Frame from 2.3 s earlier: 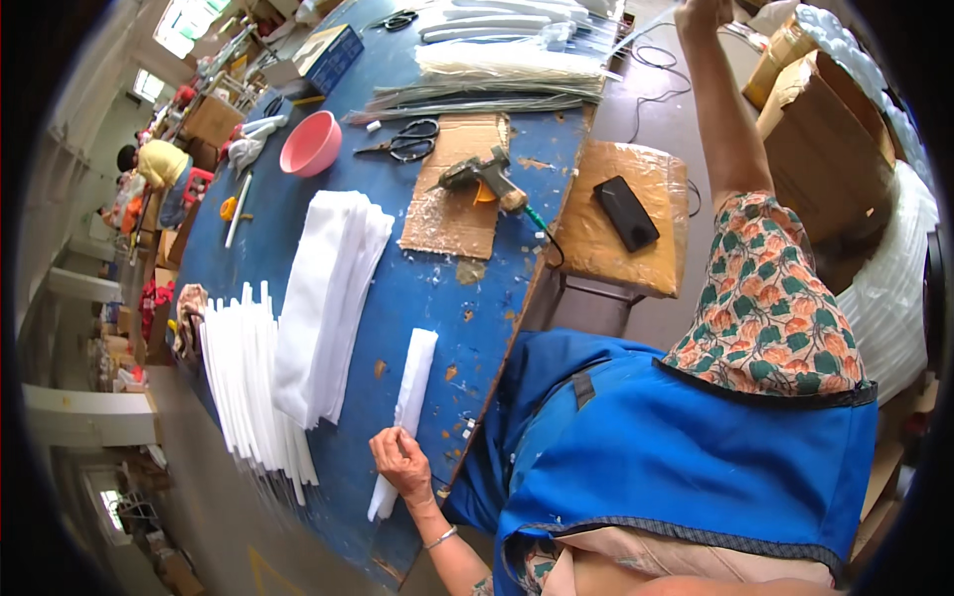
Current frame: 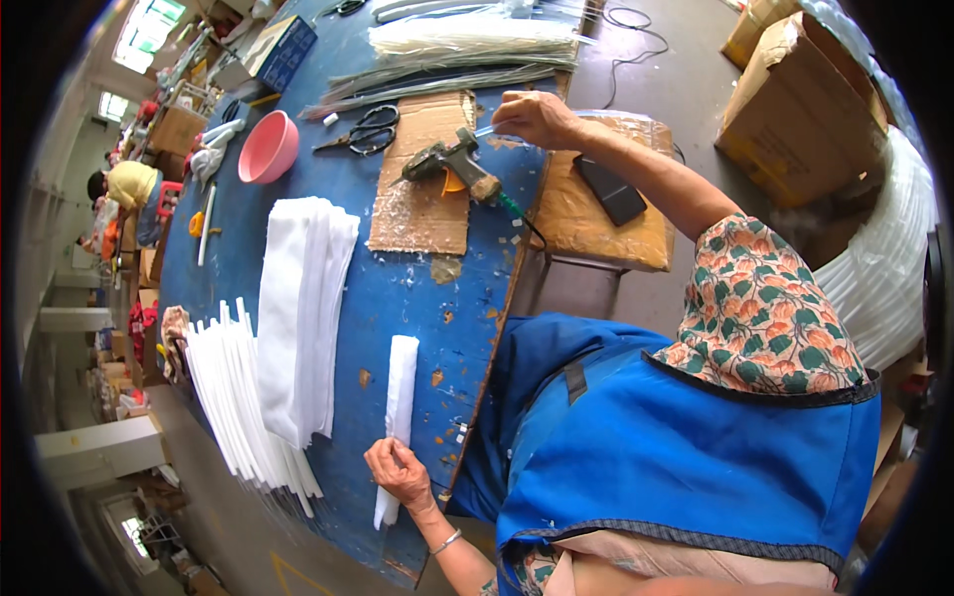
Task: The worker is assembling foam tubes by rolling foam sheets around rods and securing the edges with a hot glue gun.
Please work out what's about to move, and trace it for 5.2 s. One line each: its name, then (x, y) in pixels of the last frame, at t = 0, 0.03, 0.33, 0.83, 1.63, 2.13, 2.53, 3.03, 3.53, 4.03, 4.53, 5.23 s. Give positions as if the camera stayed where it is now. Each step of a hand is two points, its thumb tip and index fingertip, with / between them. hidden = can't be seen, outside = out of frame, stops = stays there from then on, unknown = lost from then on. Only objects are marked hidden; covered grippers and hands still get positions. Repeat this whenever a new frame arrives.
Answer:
dark green hot glue gun: (450, 159) (450, 159) (450, 159) (458, 147) (429, 152) (390, 345) (382, 327) (390, 325) (398, 334) (394, 331) (365, 297) (453, 381)
long translucent glue stick: (555, 118) (555, 117) (564, 115) (554, 115) (564, 158) (543, 294) (522, 233) (522, 219) (525, 231) (519, 234) (524, 226) (624, 360)
right hand: (497, 134)/(496, 126) (495, 133)/(494, 126) (484, 134)/(484, 128) (455, 181)/(485, 157) (437, 201)/(438, 189) (410, 346)/(385, 347) (397, 350)/(387, 338) (421, 337)/(375, 327) (411, 336)/(397, 335) (403, 334)/(389, 331) (380, 328)/(375, 315) (466, 388)/(458, 368)

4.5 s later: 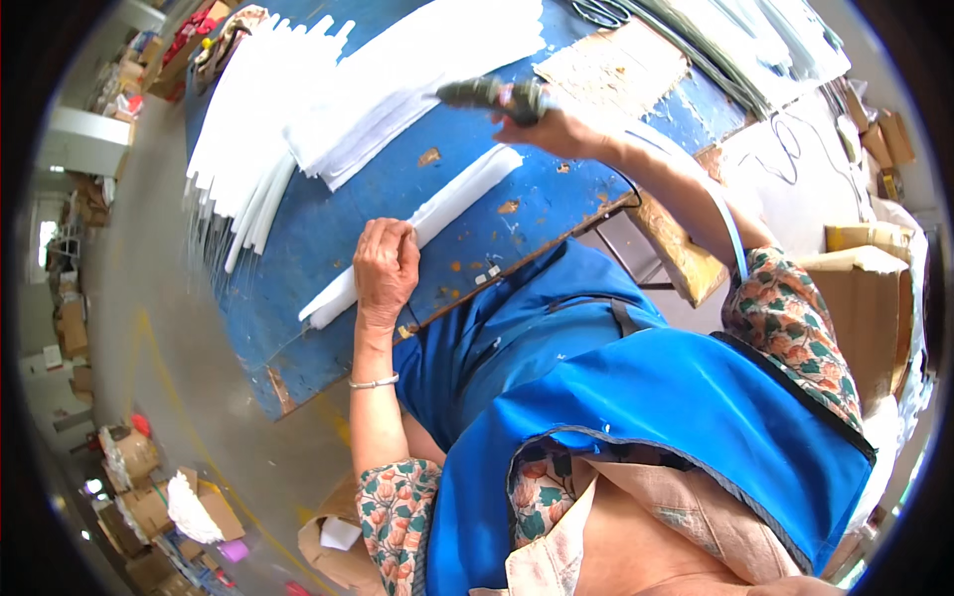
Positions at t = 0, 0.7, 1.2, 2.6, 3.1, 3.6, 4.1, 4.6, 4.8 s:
dark green hot glue gun: (496, 98) (521, 226) (476, 260) (489, 240) (497, 230) (506, 222) (513, 215) (516, 209) (519, 208)
long translucent glue stick: (687, 161) (683, 318) (637, 318) (637, 304) (645, 298) (649, 297) (655, 292) stops
right hand: (496, 128)/(495, 117) (534, 237)/(542, 214) (500, 264)/(499, 242) (511, 247)/(509, 227) (520, 236)/(519, 216) (526, 229)/(524, 210) (529, 224)/(536, 204) (536, 219)/(540, 199) (538, 215)/(545, 197)

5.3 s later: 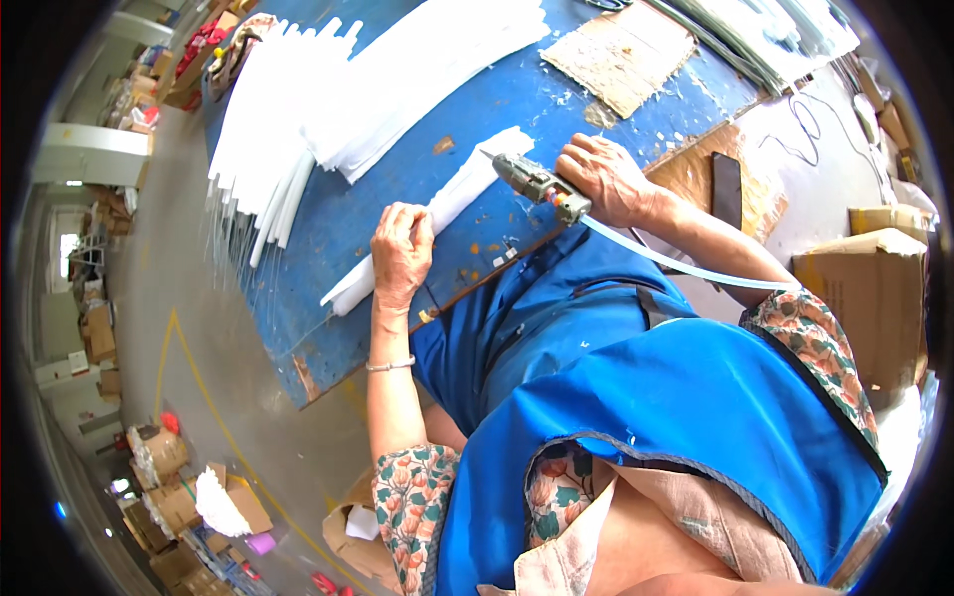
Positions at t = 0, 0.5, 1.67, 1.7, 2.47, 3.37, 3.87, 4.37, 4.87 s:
dark green hot glue gun: (541, 186) (547, 178) (561, 163) (562, 163) (553, 175) (551, 168) (564, 143) (645, 43) (643, 48)
long translucent glue stick: (681, 267) (685, 262) (693, 255) (693, 255) (690, 263) (688, 255) (691, 236) (742, 54) (726, 63)
right hand: (560, 195)/(566, 176) (565, 189)/(569, 169) (579, 173)/(584, 157) (580, 173)/(584, 157) (566, 185)/(570, 164) (564, 177)/(569, 160) (567, 153)/(579, 140) (648, 60)/(654, 45) (522, 126)/(514, 119)

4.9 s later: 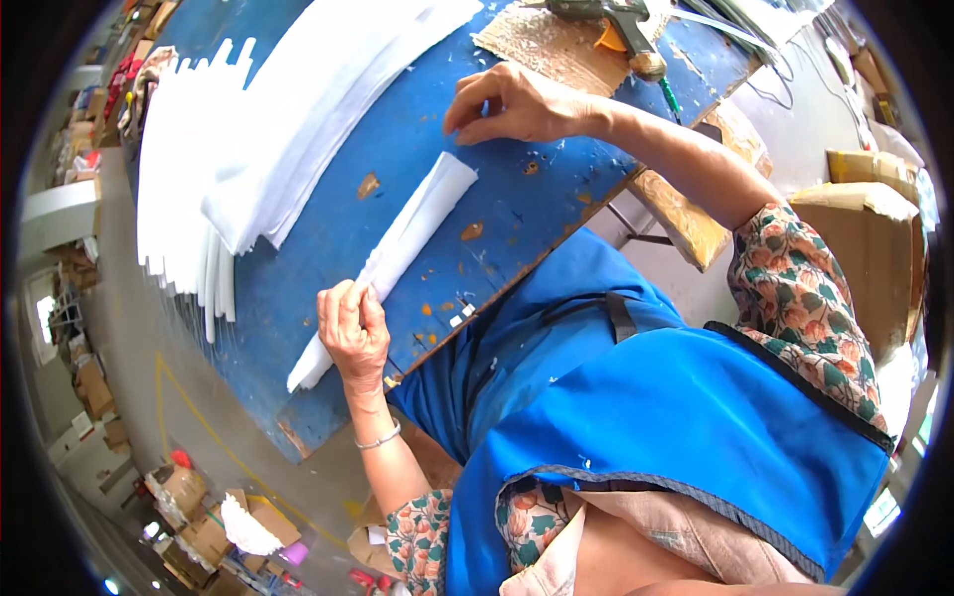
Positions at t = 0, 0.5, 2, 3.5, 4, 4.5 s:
white foam sheet rolled around a rod: (385, 268) (384, 268) (380, 274) (379, 275) (376, 273) (370, 283)
left hand: (366, 287)/(363, 285) (367, 290)/(363, 286) (367, 293)/(369, 282) (380, 292)/(377, 278) (381, 291)/(380, 274) (389, 285)/(382, 278)
right hand: (463, 142)/(452, 132) (457, 159)/(444, 159) (481, 156)/(462, 156) (507, 243)/(442, 170) unknown

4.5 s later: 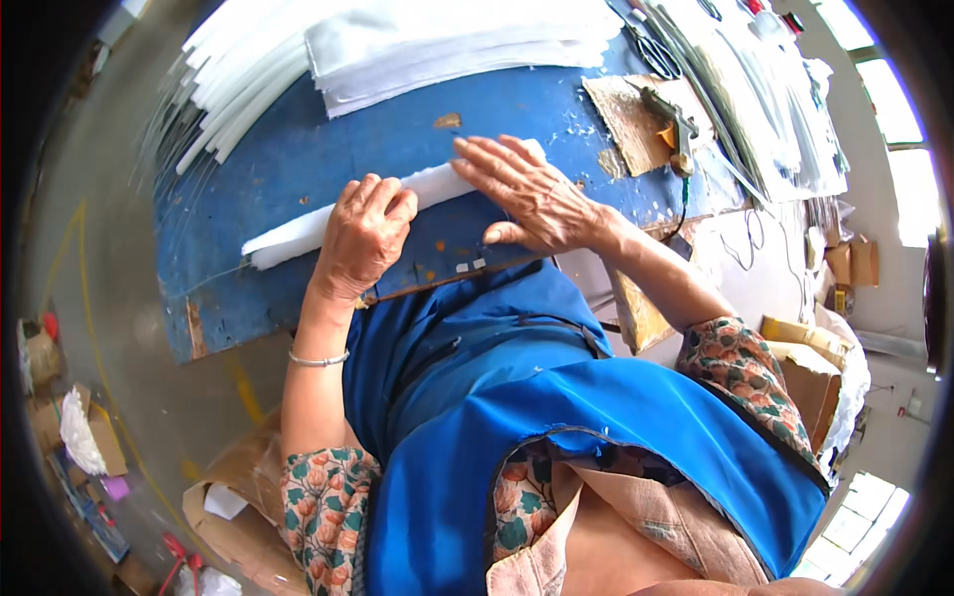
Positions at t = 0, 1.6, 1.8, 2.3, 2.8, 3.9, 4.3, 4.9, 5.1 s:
white foam sheet rolled around a rod: (396, 197) (392, 199) (393, 198) (404, 192) (392, 198) (441, 179) (427, 180) stops
left hand: (405, 212)/(406, 201) (399, 206)/(405, 196) (397, 205)/(400, 197) (390, 202)/(396, 192) (341, 226)/(323, 178) (336, 252)/(335, 242) (333, 238)/(331, 238) (340, 256)/(333, 244) (327, 263)/(322, 253)
right hand: (483, 247)/(460, 163) (455, 207)/(486, 136) (476, 187)/(517, 114) (428, 216)/(456, 142) (513, 150)/(528, 154) (467, 225)/(465, 205) (439, 228)/(438, 185) (429, 220)/(432, 173) (432, 215)/(434, 170)

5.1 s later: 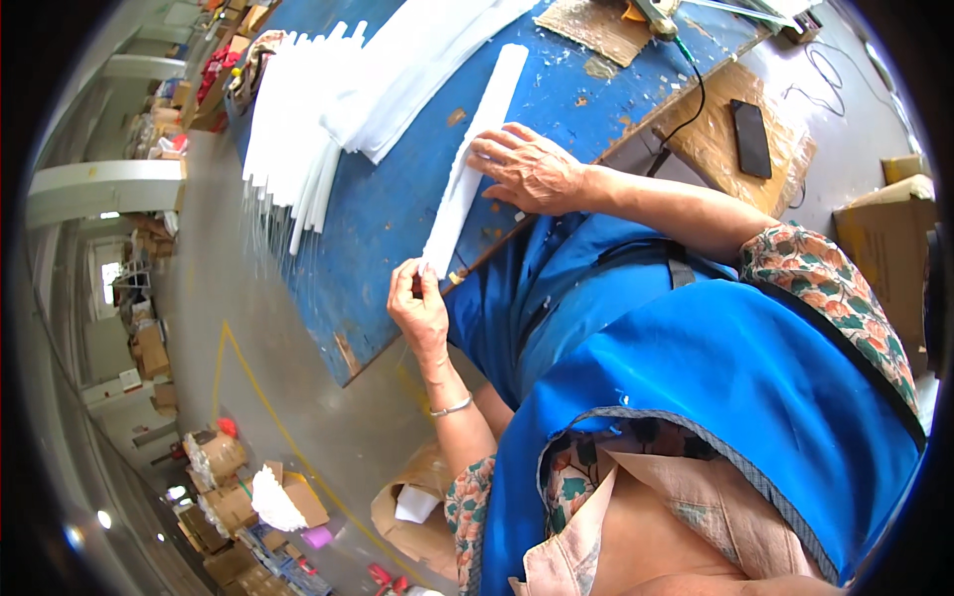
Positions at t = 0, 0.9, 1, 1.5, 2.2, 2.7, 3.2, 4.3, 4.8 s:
dark green hot glue gun: (654, 13) (654, 13) (654, 13) outside (488, 96) (459, 285) (452, 278) (457, 274) (459, 271)
long translucent glue stick: (744, 12) (744, 12) (744, 12) outside (742, 33) (637, 275) (631, 269) (629, 265) (630, 261)
white foam sheet rolled around a rod: (468, 171) (476, 152) (473, 155) (473, 163) stops
left hand: (428, 266)/(421, 261) (473, 158)/(453, 138) (472, 152)/(458, 140) (393, 243)/(375, 233) (419, 270)/(418, 269) (416, 267)/(422, 271) stops
right hand: (489, 194)/(469, 160) (660, 41)/(665, 24) (659, 33)/(672, 20) (635, 23)/(651, 16) (576, 94)/(578, 89) (504, 277)/(498, 257) (491, 285)/(493, 253) (498, 277)/(490, 259) (492, 275)/(493, 256)

